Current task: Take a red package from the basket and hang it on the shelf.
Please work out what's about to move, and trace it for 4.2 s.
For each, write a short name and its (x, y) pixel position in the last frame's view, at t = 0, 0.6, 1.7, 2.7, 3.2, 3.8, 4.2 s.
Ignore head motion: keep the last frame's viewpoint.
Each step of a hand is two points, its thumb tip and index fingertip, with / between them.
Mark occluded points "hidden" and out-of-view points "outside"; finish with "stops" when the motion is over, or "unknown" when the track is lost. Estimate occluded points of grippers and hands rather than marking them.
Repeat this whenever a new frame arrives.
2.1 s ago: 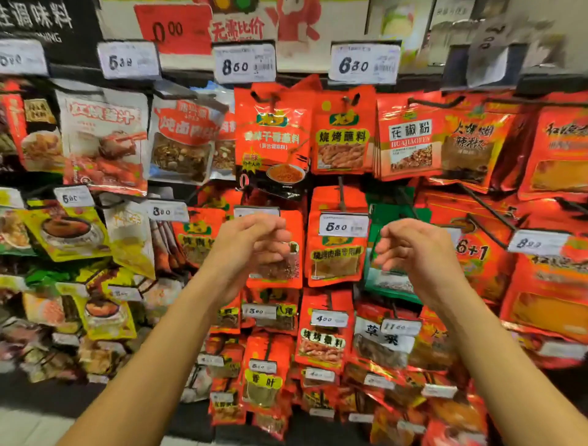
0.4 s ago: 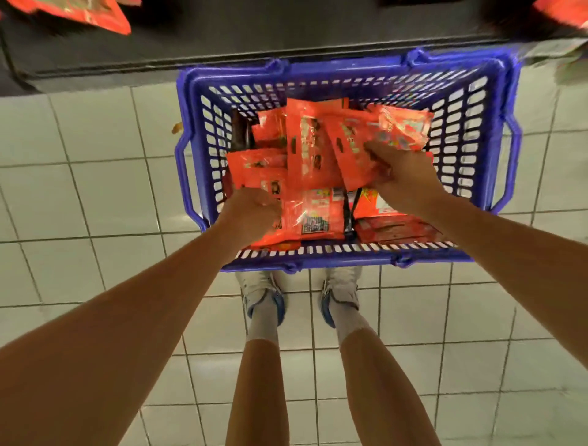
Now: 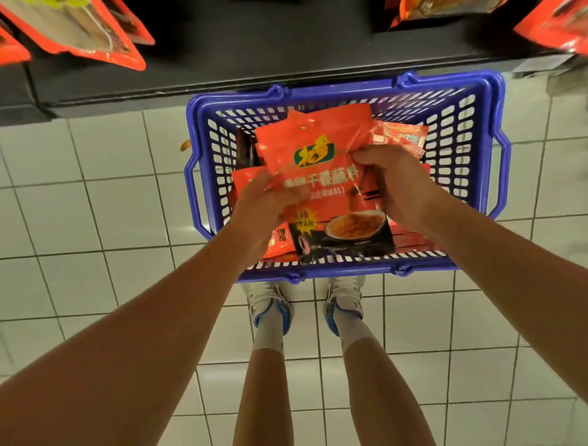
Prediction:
red and black chili dip packet: (329, 184) (363, 196) hidden hidden hidden hidden hidden
red and black chili dip packet: (277, 175) (250, 218) hidden hidden hidden hidden hidden
left hand: (310, 198)/(302, 180) (246, 224)/(244, 201) unknown
right hand: (349, 159)/(337, 159) (355, 178)/(351, 176) unknown

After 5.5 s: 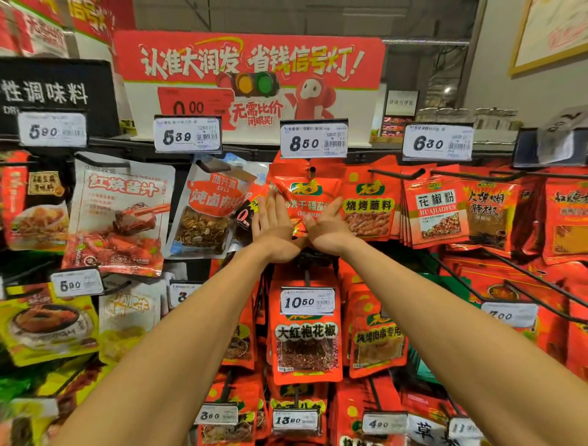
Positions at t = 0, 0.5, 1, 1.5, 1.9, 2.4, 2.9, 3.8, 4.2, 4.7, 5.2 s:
red and black chili dip packet: (306, 202) (315, 217) (406, 217) stops
left hand: (309, 234)/(274, 193) (303, 234)/(282, 200) (336, 281)/(348, 292) outside outside outside outside outside outside outside outside
right hand: (305, 215)/(342, 200) (332, 214)/(337, 210) (444, 292)/(445, 301) outside outside outside outside outside outside outside outside

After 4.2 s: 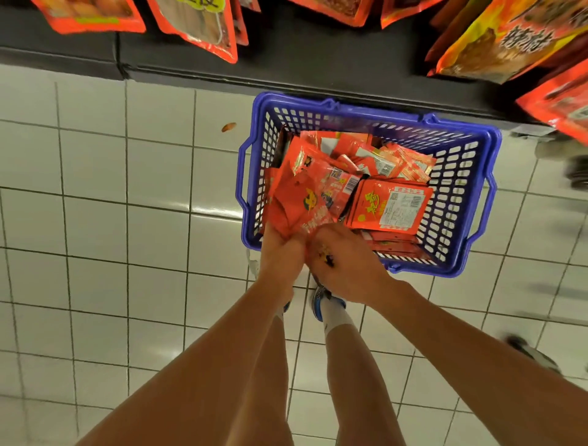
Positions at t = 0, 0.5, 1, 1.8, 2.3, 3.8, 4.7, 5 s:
red and black chili dip packet: (305, 208) (392, 206) hidden hidden hidden hidden hidden hidden
red and black chili dip packet: (281, 217) (270, 185) hidden hidden hidden hidden hidden hidden
left hand: (306, 233)/(301, 211) (326, 190)/(321, 176) unknown
right hand: (312, 256)/(310, 250) (440, 136)/(428, 134) unknown

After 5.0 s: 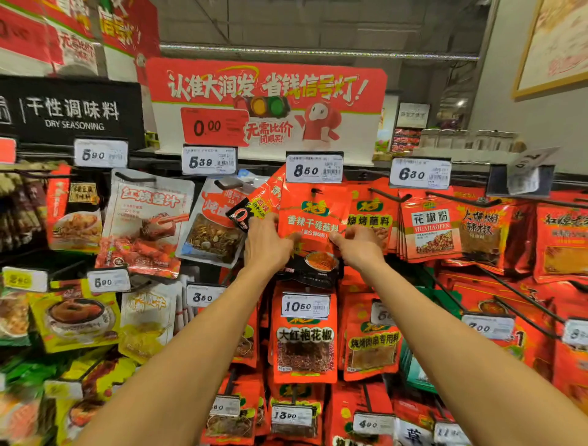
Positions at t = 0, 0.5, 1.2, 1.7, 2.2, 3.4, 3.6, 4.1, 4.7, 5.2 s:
red and black chili dip packet: outside outside outside outside outside outside outside outside outside (422, 341)
red and black chili dip packet: hidden hidden hidden outside outside outside outside outside outside (338, 372)
left hand: (301, 231)/(283, 222) (280, 236)/(275, 238) outside outside outside outside outside outside outside (327, 316)/(320, 312)
right hand: (328, 230)/(340, 240) (368, 237)/(366, 250) outside outside outside outside outside outside outside (442, 295)/(450, 302)

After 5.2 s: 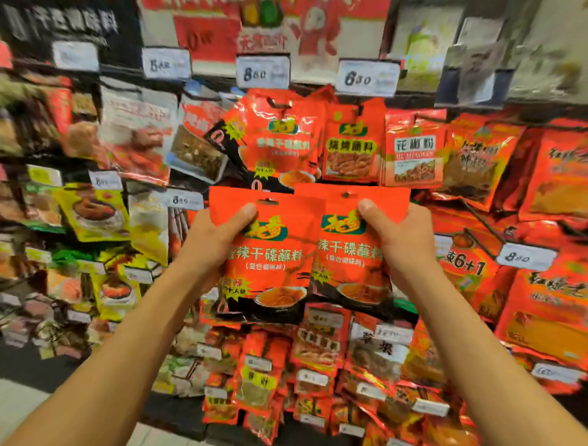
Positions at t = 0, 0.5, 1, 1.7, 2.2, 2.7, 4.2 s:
red and black chili dip packet: (351, 246) (297, 173) (303, 169) hidden hidden hidden hidden
red and black chili dip packet: (263, 256) (225, 194) (237, 179) (279, 168) (282, 160) (282, 161) hidden
left hand: (256, 210)/(256, 210) (219, 140)/(218, 141) (229, 127)/(228, 128) (268, 106)/(266, 111) (270, 154)/(267, 147) (263, 157)/(251, 153) outside
right hand: (361, 201)/(361, 205) (288, 117)/(289, 126) (290, 115)/(296, 125) (332, 116)/(325, 132) (291, 150)/(309, 156) (290, 158)/(305, 168) outside

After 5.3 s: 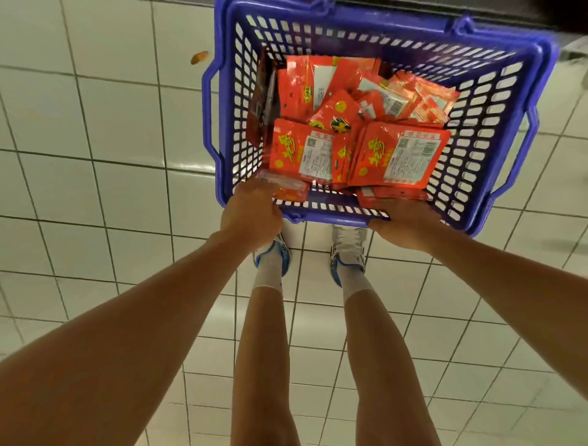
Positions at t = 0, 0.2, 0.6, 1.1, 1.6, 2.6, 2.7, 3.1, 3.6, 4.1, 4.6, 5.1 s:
red barbecue seasoning packet: (400, 156) (400, 156) (395, 156) (397, 144) (308, 115) hidden hidden hidden hidden hidden hidden hidden
red barbecue seasoning packet: (282, 186) (284, 190) (291, 187) (298, 148) (279, 114) hidden hidden hidden hidden hidden hidden hidden
left hand: (272, 206)/(278, 194) (277, 220)/(281, 202) (270, 194)/(279, 194) (280, 142)/(283, 142) (254, 98)/(298, 90) unknown
right hand: (370, 220)/(365, 204) (366, 195)/(364, 202) (396, 171)/(410, 125) (412, 141)/(417, 144) (295, 174)/(309, 175) unknown

